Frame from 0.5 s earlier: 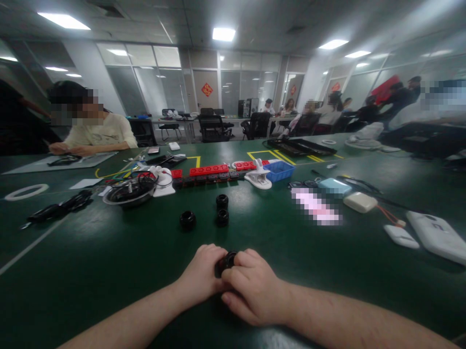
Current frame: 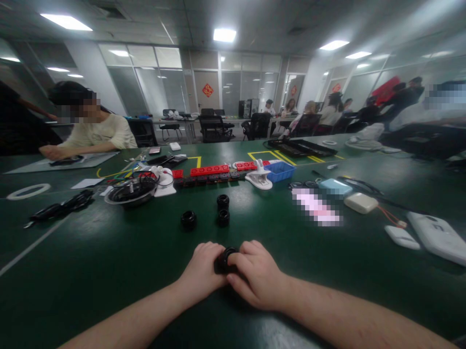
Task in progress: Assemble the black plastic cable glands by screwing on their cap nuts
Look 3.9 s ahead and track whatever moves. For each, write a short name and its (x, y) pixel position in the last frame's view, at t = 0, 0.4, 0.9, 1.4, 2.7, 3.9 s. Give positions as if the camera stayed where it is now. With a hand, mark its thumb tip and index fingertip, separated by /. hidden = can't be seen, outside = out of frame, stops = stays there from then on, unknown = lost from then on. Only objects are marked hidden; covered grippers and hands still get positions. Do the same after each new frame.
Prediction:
left hand: (229, 273)/(225, 266) (234, 272)/(228, 264) (238, 279)/(227, 269) (239, 283)/(231, 269) (233, 282)/(228, 272) (227, 269)/(227, 264)
right hand: (231, 276)/(229, 269) (231, 266)/(229, 257) (228, 264)/(230, 253) (225, 271)/(228, 255) (229, 274)/(226, 260) (217, 319)/(226, 289)

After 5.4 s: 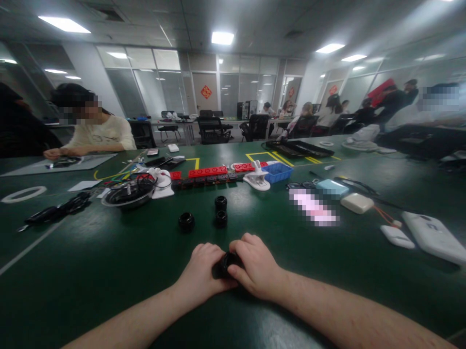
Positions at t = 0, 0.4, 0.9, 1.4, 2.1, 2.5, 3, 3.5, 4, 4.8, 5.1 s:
left hand: (237, 281)/(226, 268) (235, 281)/(226, 270) (234, 279)/(226, 271) (228, 278)/(226, 270) (229, 279)/(225, 267) (234, 283)/(225, 269) (236, 288)/(224, 270) (235, 284)/(224, 268) (232, 284)/(225, 268) (231, 275)/(224, 266) (234, 274)/(226, 266)
right hand: (227, 267)/(231, 258) (222, 272)/(228, 258) (220, 280)/(223, 260) (218, 287)/(220, 263) (224, 280)/(218, 266) (226, 270)/(223, 260) (224, 269)/(222, 261) (217, 281)/(216, 264) (216, 310)/(215, 294) (227, 275)/(225, 262) (228, 268)/(227, 254)

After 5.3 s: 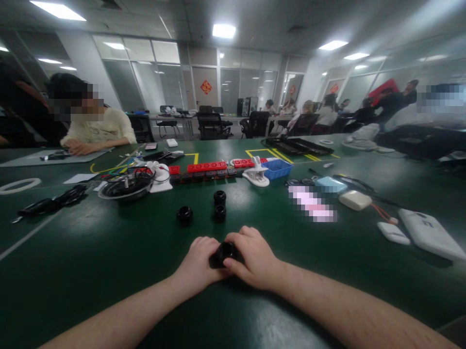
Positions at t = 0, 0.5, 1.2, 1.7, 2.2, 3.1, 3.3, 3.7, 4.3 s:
black plastic cable gland with cap nut: (224, 255) (225, 258) (224, 261) (219, 263) (223, 262) (227, 258) (227, 258) (227, 259) (220, 268)
right hand: (225, 260)/(226, 246) (221, 263)/(224, 246) (220, 272)/(220, 253) (221, 271)/(217, 259) (224, 267)/(218, 255) (223, 268)/(223, 251) (222, 268)/(223, 252) (223, 268)/(222, 249) (213, 298)/(218, 271)

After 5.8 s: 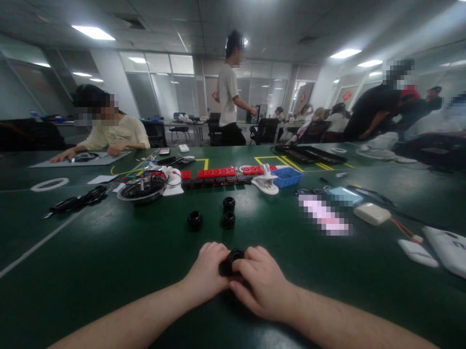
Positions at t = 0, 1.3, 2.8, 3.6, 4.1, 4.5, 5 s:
black plastic cable gland with cap nut: (232, 263) (233, 266) (234, 271) (234, 272) (233, 269) (231, 268) (231, 264)
left hand: (236, 274)/(229, 269) (242, 284)/(232, 271) (235, 284)/(231, 274) (237, 283)/(230, 274) (239, 284)/(234, 277) (234, 279)/(230, 276) (235, 275)/(230, 271)
right hand: (234, 282)/(235, 278) (235, 266)/(235, 257) (233, 285)/(228, 263) (229, 290)/(232, 264) (220, 326)/(226, 282) (222, 333)/(228, 294) (231, 289)/(230, 270)

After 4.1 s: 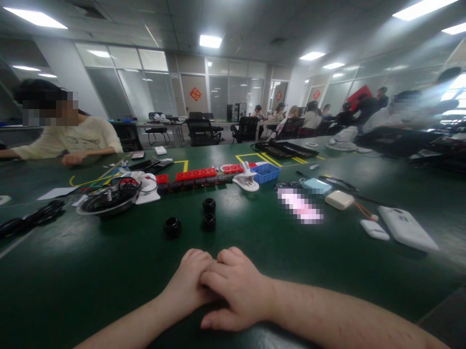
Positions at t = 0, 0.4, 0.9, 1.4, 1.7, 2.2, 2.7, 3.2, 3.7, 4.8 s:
left hand: (220, 287)/(215, 280) (215, 283)/(211, 280) (216, 279)/(211, 275) (220, 280)/(213, 273) (223, 284)/(213, 277) (223, 284)/(216, 275) (218, 285)/(212, 279) stops
right hand: (196, 339)/(205, 289) (198, 345)/(208, 301) (209, 296)/(208, 275) (213, 270)/(213, 253) (212, 273)/(213, 253) (212, 275)/(213, 256) (210, 284)/(215, 265) (210, 283)/(217, 267) (210, 284)/(212, 263) (196, 330)/(208, 290)

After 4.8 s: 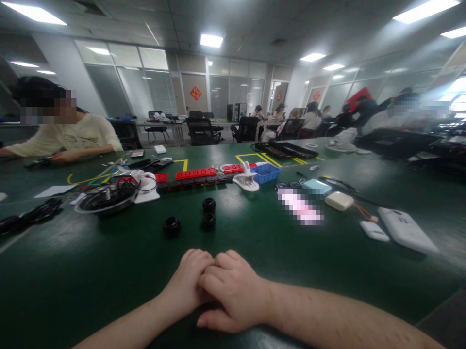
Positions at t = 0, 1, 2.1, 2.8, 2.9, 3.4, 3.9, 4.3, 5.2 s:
black plastic cable gland with cap nut: hidden (210, 268) (212, 269) (213, 271) (213, 271) (214, 274) (214, 274) (212, 278) (210, 268)
right hand: (194, 332)/(207, 291) (204, 308)/(215, 288) (212, 275)/(216, 261) (211, 275)/(215, 258) (211, 275)/(215, 259) (207, 289)/(213, 264) (207, 291)/(213, 264) (200, 311)/(204, 271) (200, 331)/(210, 295)

